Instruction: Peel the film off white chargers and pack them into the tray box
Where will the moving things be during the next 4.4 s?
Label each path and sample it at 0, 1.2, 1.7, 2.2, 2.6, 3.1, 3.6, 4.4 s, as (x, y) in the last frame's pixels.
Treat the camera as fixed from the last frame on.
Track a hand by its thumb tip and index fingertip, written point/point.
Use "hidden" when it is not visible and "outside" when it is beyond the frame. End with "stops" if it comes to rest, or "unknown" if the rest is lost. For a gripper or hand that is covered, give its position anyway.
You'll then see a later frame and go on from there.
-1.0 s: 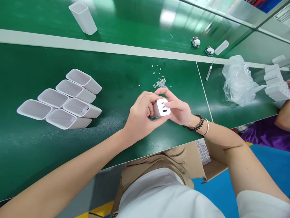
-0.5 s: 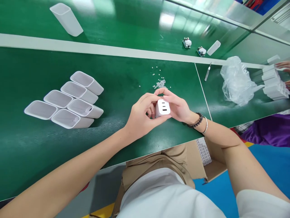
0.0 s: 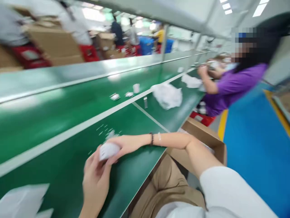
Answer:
white charger shell: (109, 151) (192, 87) (192, 87) (194, 86) (196, 86) (197, 85) (196, 85) (195, 86)
left hand: (116, 156)/(105, 145) (188, 111)/(188, 104) (188, 110)/(188, 104) (188, 111)/(188, 104) stops
right hand: (113, 165)/(108, 150) (187, 88)/(188, 88) unknown

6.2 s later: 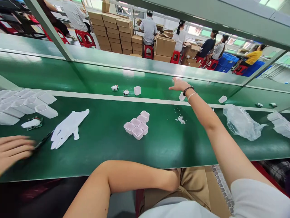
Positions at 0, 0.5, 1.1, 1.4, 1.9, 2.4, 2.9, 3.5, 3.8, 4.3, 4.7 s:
white charger shell: (145, 116) (153, 112) (175, 124) (173, 124) (176, 125) (177, 126) (177, 126) (179, 127) (180, 129) stops
right hand: (167, 92)/(168, 83) (156, 116)/(154, 109) (185, 129)/(186, 120) (190, 116)/(189, 116) (187, 120)/(186, 121) (187, 117)/(187, 120) (181, 120)/(181, 123) (180, 121)/(182, 122) (182, 125)/(184, 125) stops

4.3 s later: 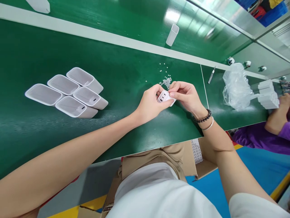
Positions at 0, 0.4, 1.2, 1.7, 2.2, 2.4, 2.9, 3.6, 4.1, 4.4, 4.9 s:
white charger shell: (166, 98) (166, 97) (165, 98) (164, 97) (166, 96) (167, 96) (169, 97) (167, 96) (168, 96) (168, 96) (164, 93)
left hand: (174, 101)/(163, 99) (174, 101)/(164, 98) (173, 101)/(163, 98) (172, 101)/(162, 97) (172, 101)/(164, 96) (170, 99)/(166, 96) (169, 101)/(171, 96) (167, 103)/(171, 95) (168, 101)/(170, 93) (170, 103)/(170, 93) (174, 92)/(158, 91)
right hand: (169, 95)/(172, 95) (170, 94)/(171, 94) (167, 95)/(171, 95) (167, 95)/(170, 97) (171, 94)/(170, 94) (171, 97)/(171, 97) (167, 103)/(174, 101) (164, 104)/(174, 102) (166, 101)/(175, 98) (166, 99)/(174, 97) (163, 99)/(162, 79)

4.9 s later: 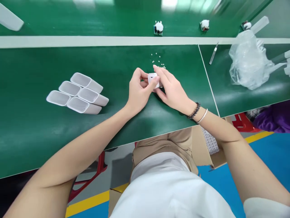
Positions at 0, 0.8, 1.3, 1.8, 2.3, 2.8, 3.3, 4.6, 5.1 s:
white charger shell: (154, 81) (167, 152) (170, 144) (169, 139) (185, 166) (180, 153) (177, 140) hidden outside
left hand: (162, 77)/(149, 80) (170, 151)/(157, 137) unknown
right hand: (155, 87)/(150, 67) (153, 146)/(156, 139) (156, 136)/(163, 134) (160, 137)/(162, 135) (173, 167)/(167, 158) (155, 143)/(158, 137) (159, 136)/(164, 135) outside (146, 42)/(142, 30)

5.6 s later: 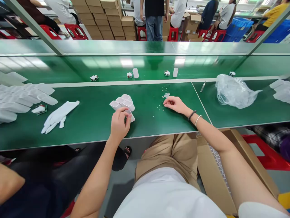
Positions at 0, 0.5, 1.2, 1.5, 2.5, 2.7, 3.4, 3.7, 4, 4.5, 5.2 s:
white charger shell: (130, 116) (132, 120) (159, 93) (159, 93) (165, 99) (164, 99) (165, 98) (165, 98) (165, 98) (164, 99) (166, 103)
left hand: (130, 116)/(129, 118) (133, 118)/(132, 121) (157, 85)/(158, 91) (158, 86)/(155, 90) (172, 101)/(168, 96) (171, 100)/(168, 96) (172, 100)/(169, 96) (172, 102)/(168, 97) (169, 104)/(166, 95) (168, 102)/(163, 95) (172, 106)/(170, 97)
right hand: (164, 105)/(165, 106) (162, 110)/(164, 111) (164, 108)/(164, 109) (164, 106)/(164, 109) (172, 97)/(170, 98) (171, 98)/(170, 99) (168, 102)/(171, 100) (169, 102)/(172, 101) (169, 101)/(170, 104) (169, 100)/(170, 103) (171, 104)/(174, 107)

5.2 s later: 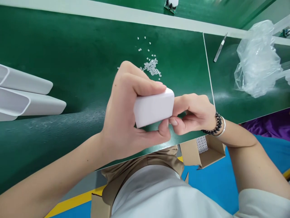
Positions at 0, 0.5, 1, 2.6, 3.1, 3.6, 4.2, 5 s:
white charger shell: (154, 107) (153, 106) (156, 109) (154, 153) (153, 156) (160, 202) (120, 188) outside
left hand: (168, 121)/(171, 103) (163, 119)/(166, 99) (172, 123)/(172, 95) (153, 141)/(152, 146) unknown
right hand: (169, 117)/(173, 121) (167, 114)/(175, 118) (172, 116)/(181, 123) (148, 160)/(151, 147) (145, 161)/(150, 151) (148, 198)/(150, 180) (116, 202)/(127, 181) outside

